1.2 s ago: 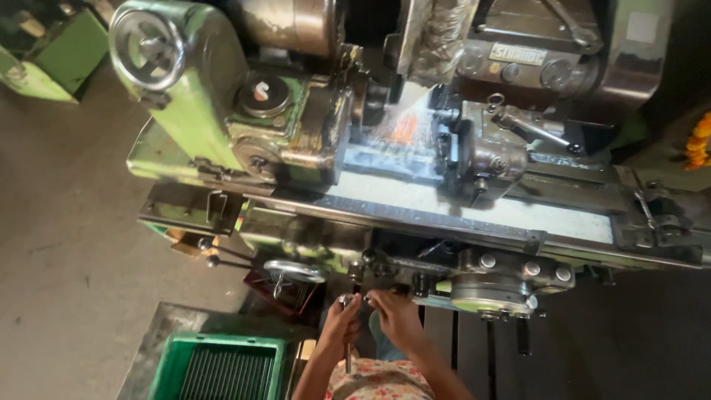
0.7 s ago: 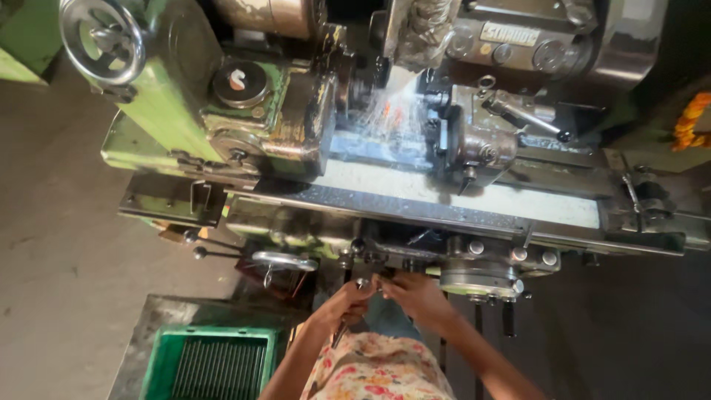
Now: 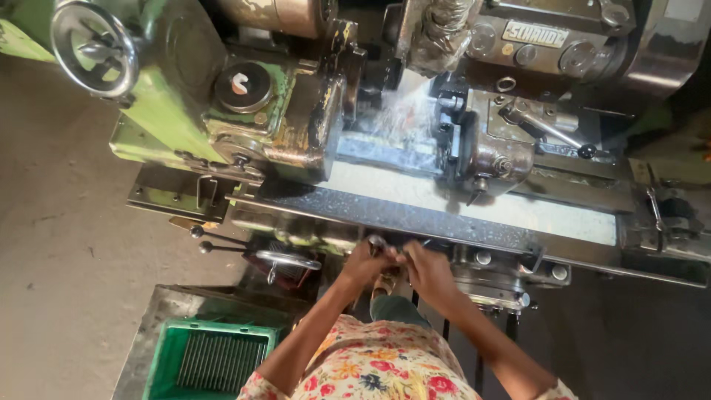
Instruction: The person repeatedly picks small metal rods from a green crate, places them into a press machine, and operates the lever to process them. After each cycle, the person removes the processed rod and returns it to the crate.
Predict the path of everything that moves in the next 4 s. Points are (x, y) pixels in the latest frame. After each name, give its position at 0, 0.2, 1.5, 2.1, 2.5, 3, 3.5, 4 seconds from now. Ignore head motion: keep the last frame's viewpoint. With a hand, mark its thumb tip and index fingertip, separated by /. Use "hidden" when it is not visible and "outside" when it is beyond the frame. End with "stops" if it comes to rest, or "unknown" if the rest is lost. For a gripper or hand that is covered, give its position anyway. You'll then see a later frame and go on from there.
steel rod with collar: (375, 248) (375, 228) (398, 168) (425, 123) (423, 116) (416, 116) stops
steel rod with collar: hidden hidden (414, 97) (414, 97) (414, 97) (415, 122) stops
steel lever with black knob: (550, 131) (550, 131) (550, 131) (546, 133) (540, 138) (538, 141) (546, 132) (547, 133)
left hand: (394, 251)/(390, 254) (394, 226)/(393, 236) (398, 141)/(407, 145) (412, 96)/(408, 97) (410, 87)/(405, 90) (401, 96)/(399, 90) (395, 97)/(394, 98) (394, 98)/(394, 97)
right hand: (404, 261)/(404, 249) (408, 231)/(412, 223) (591, 139)/(599, 150) (568, 155)/(580, 154) (559, 165)/(571, 167) (555, 169)/(567, 171) (571, 157)/(582, 156) (574, 158)/(582, 156)

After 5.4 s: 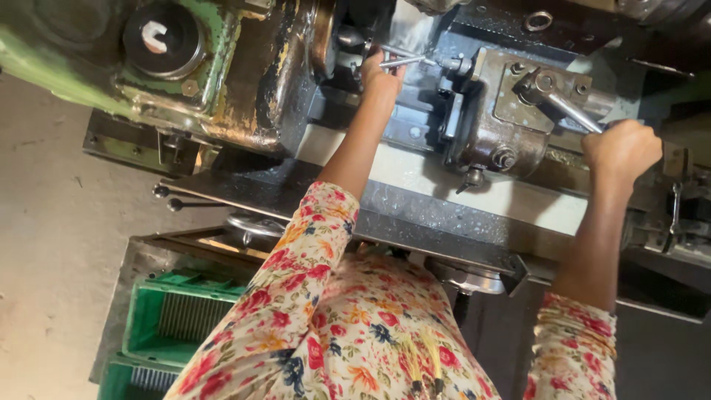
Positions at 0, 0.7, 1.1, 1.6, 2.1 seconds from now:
steel rod with collar: (398, 63) (398, 63) (336, 80) (221, 253) (276, 258)
left hand: (377, 35)/(380, 34) (378, 33)/(381, 34) (354, 84)/(343, 76) (242, 243)/(241, 247) (296, 244)/(295, 254)
right hand: (601, 140)/(612, 138) (592, 147)/(607, 145) (565, 294)/(574, 286) (445, 217)/(454, 211) (319, 250)/(313, 260)

